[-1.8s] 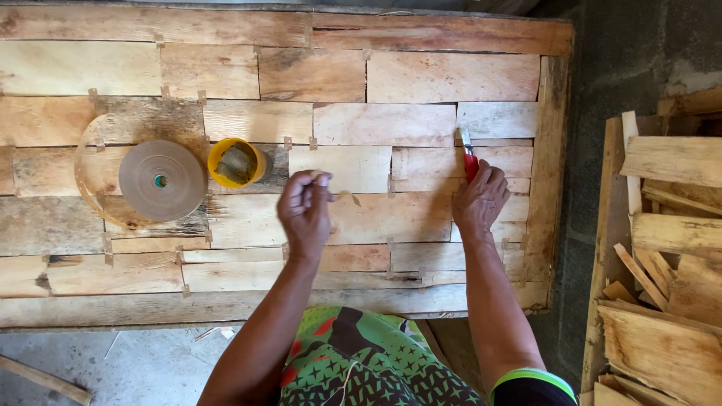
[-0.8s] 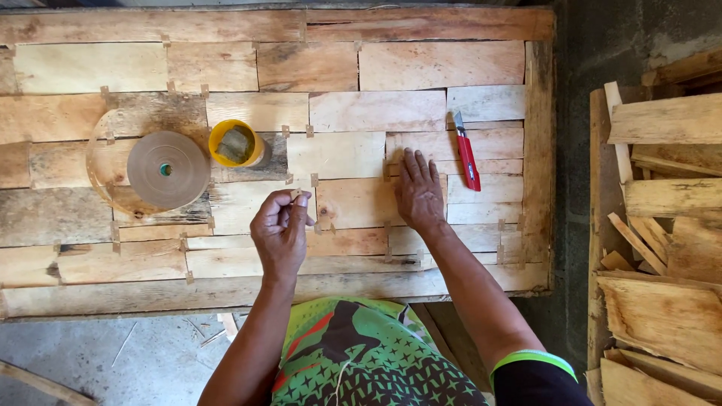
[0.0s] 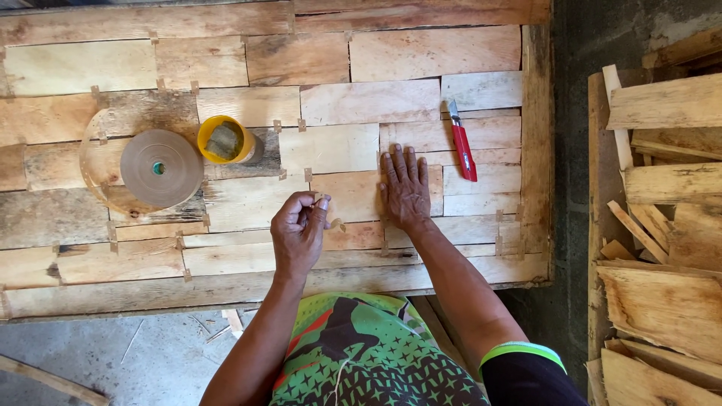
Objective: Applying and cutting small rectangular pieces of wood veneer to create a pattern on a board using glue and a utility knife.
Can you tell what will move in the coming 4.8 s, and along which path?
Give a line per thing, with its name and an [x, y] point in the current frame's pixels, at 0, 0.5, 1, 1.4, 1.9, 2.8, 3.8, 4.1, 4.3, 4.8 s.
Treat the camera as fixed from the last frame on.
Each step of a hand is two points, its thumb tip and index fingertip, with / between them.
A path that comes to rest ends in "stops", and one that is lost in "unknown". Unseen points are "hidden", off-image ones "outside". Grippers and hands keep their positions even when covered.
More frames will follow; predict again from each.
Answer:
strip of brown paper tape: [327, 212] [329, 209] [363, 212] [392, 174] [387, 192] [385, 149] [381, 134] stops
left hand: [326, 202]/[324, 205] [328, 200]/[327, 203] [363, 196]/[365, 200] [395, 180]/[390, 183] [362, 148]/[389, 172] [385, 144]/[385, 149] [380, 127]/[377, 135] stops
right hand: [381, 183]/[388, 151] [389, 182]/[393, 152] [415, 156]/[414, 149] [397, 171]/[392, 159] [394, 190]/[390, 183] [387, 127]/[390, 125] [377, 117]/[383, 115] [378, 120]/[387, 102] [379, 113]/[389, 94] [372, 116]/[389, 100]

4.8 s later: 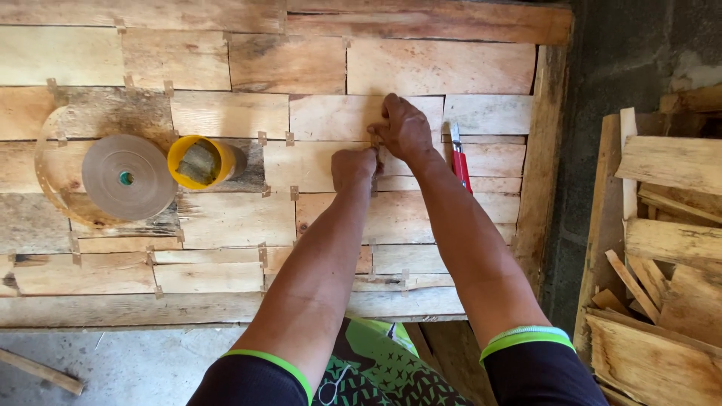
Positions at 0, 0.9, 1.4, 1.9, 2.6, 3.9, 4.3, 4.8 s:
red utility knife: [460, 164] [460, 164] [459, 154] [432, 162] [408, 163] [420, 198] [427, 231] [427, 231]
strip of brown paper tape: [376, 156] [372, 166] [365, 177] [361, 184] [361, 188] [339, 203] [258, 227] [211, 254]
left hand: [377, 145]/[375, 152] [370, 147]/[374, 147] [372, 147]/[373, 149] [369, 147]/[371, 149] [370, 149]/[371, 150] [325, 166]/[329, 170] [245, 217]/[250, 218] [190, 245]/[193, 243]
right hand: [368, 130]/[388, 113] [378, 142]/[387, 114] [446, 161]/[477, 147] [440, 164]/[441, 148] [409, 173]/[412, 151] [424, 211]/[425, 188] [362, 187]/[383, 152] [344, 184]/[361, 143]

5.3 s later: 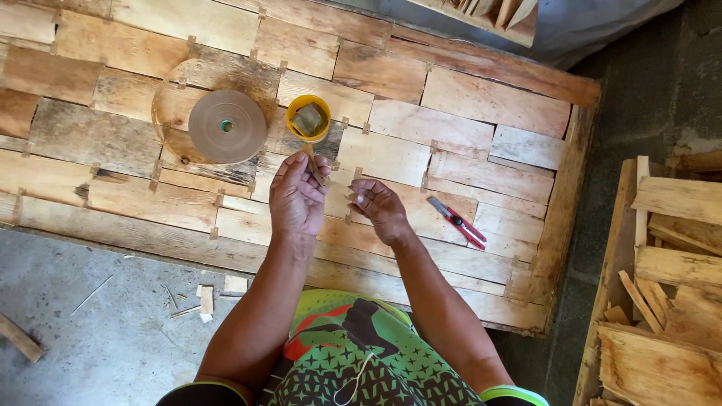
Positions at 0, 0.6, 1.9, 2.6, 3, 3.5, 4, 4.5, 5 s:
strip of brown paper tape: [318, 171] [285, 162] [282, 125] [291, 122] [334, 134] [253, 67] [305, 120] [333, 151] [256, 88]
left hand: [299, 157]/[304, 155] [275, 173]/[276, 156] [315, 126]/[294, 136] [317, 116]/[299, 140] [312, 118]/[298, 141] [287, 134]/[299, 131] [314, 122]/[299, 129] [306, 120]/[291, 135] [284, 135]/[295, 131]
right hand: [356, 196]/[355, 187] [380, 192]/[391, 183] [322, 125]/[331, 113] [339, 127]/[353, 121] [355, 135]/[360, 134] [306, 81]/[320, 82] [325, 126]/[335, 123] [352, 164]/[358, 160] [289, 96]/[297, 94]

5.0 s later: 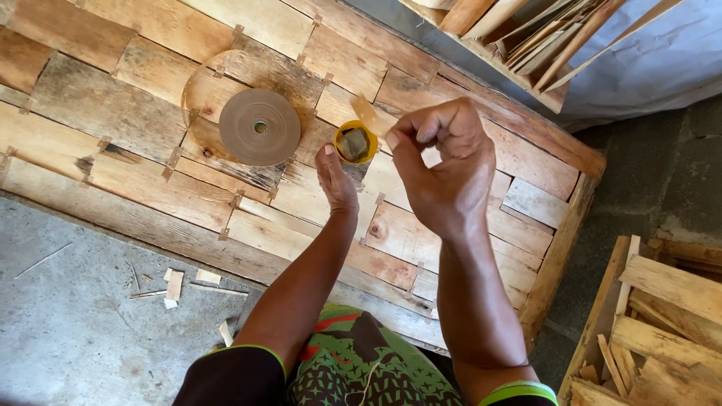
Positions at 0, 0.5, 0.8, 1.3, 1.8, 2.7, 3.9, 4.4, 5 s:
strip of brown paper tape: [370, 117] [347, 139] [360, 146] [433, 198] [382, 182] [415, 224] [434, 194] [427, 174] [416, 140]
left hand: [328, 147]/[331, 141] [363, 136]/[330, 134] [355, 134]/[327, 145] [349, 135]/[317, 138] [379, 189]/[377, 182] [391, 198]/[394, 191] [433, 198]/[432, 192] [425, 176]/[423, 177] [417, 139]/[416, 147]
right hand: [398, 133]/[416, 136] [367, 149]/[382, 150] [382, 158]/[389, 154] [460, 202]/[474, 196] [393, 171]/[399, 159] [430, 260]/[440, 256] [421, 243]/[426, 234] [438, 170]/[437, 167] [423, 136]/[425, 133]

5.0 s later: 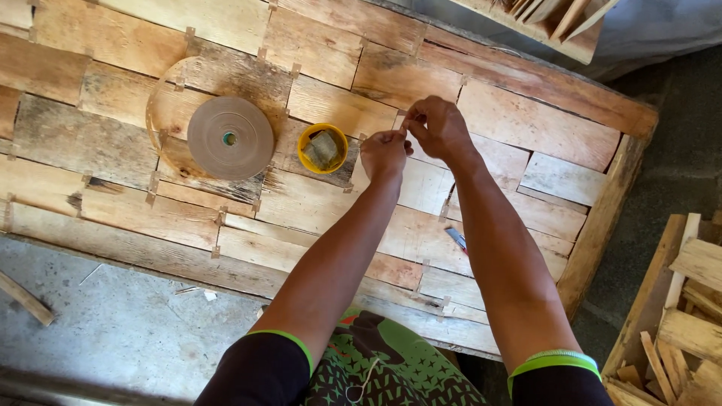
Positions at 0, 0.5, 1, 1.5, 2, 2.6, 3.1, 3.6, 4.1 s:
red utility knife: [458, 240] [458, 240] [458, 240] [458, 240] [458, 240] [466, 255] [455, 164] [423, 125] [424, 131]
strip of brown paper tape: [403, 129] [398, 114] [400, 117] [399, 118] [397, 156] [391, 159] [390, 166] stops
left hand: [404, 127]/[406, 135] [398, 110]/[400, 125] [397, 113]/[399, 125] [398, 111]/[399, 129] [400, 111]/[397, 127] [395, 118]/[395, 125] stops
right hand: [408, 124]/[411, 119] [400, 106]/[404, 104] [406, 98]/[415, 93] [400, 102]/[416, 95] [445, 151]/[452, 137] [463, 263]/[475, 248] [453, 167]/[460, 156] [423, 134]/[430, 117] [425, 139]/[430, 124]

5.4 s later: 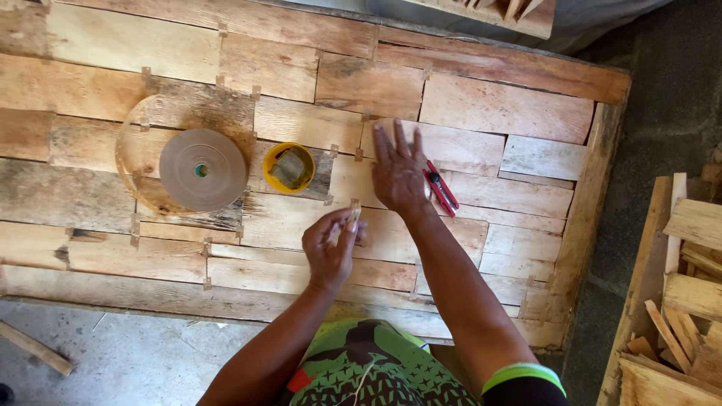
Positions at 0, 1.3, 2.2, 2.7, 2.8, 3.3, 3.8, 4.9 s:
strip of brown paper tape: [354, 214] [264, 253] [225, 256] [251, 231] [261, 222] [311, 170] [315, 158] [314, 104]
yellow cup with sponge: [289, 168] [289, 168] [231, 100] [240, 106] stops
left hand: [352, 220]/[355, 210] [262, 261]/[265, 251] [221, 265]/[227, 251] [250, 238]/[254, 228] [261, 228]/[265, 220] [309, 175]/[310, 169] [318, 156]/[321, 157] [313, 102]/[321, 118]
right hand: [371, 164]/[380, 125] [331, 193]/[319, 144] [213, 132]/[221, 93] [229, 137]/[235, 92] [235, 142]/[238, 93] [305, 157]/[304, 155] [313, 155]/[316, 153] [313, 96]/[314, 93]

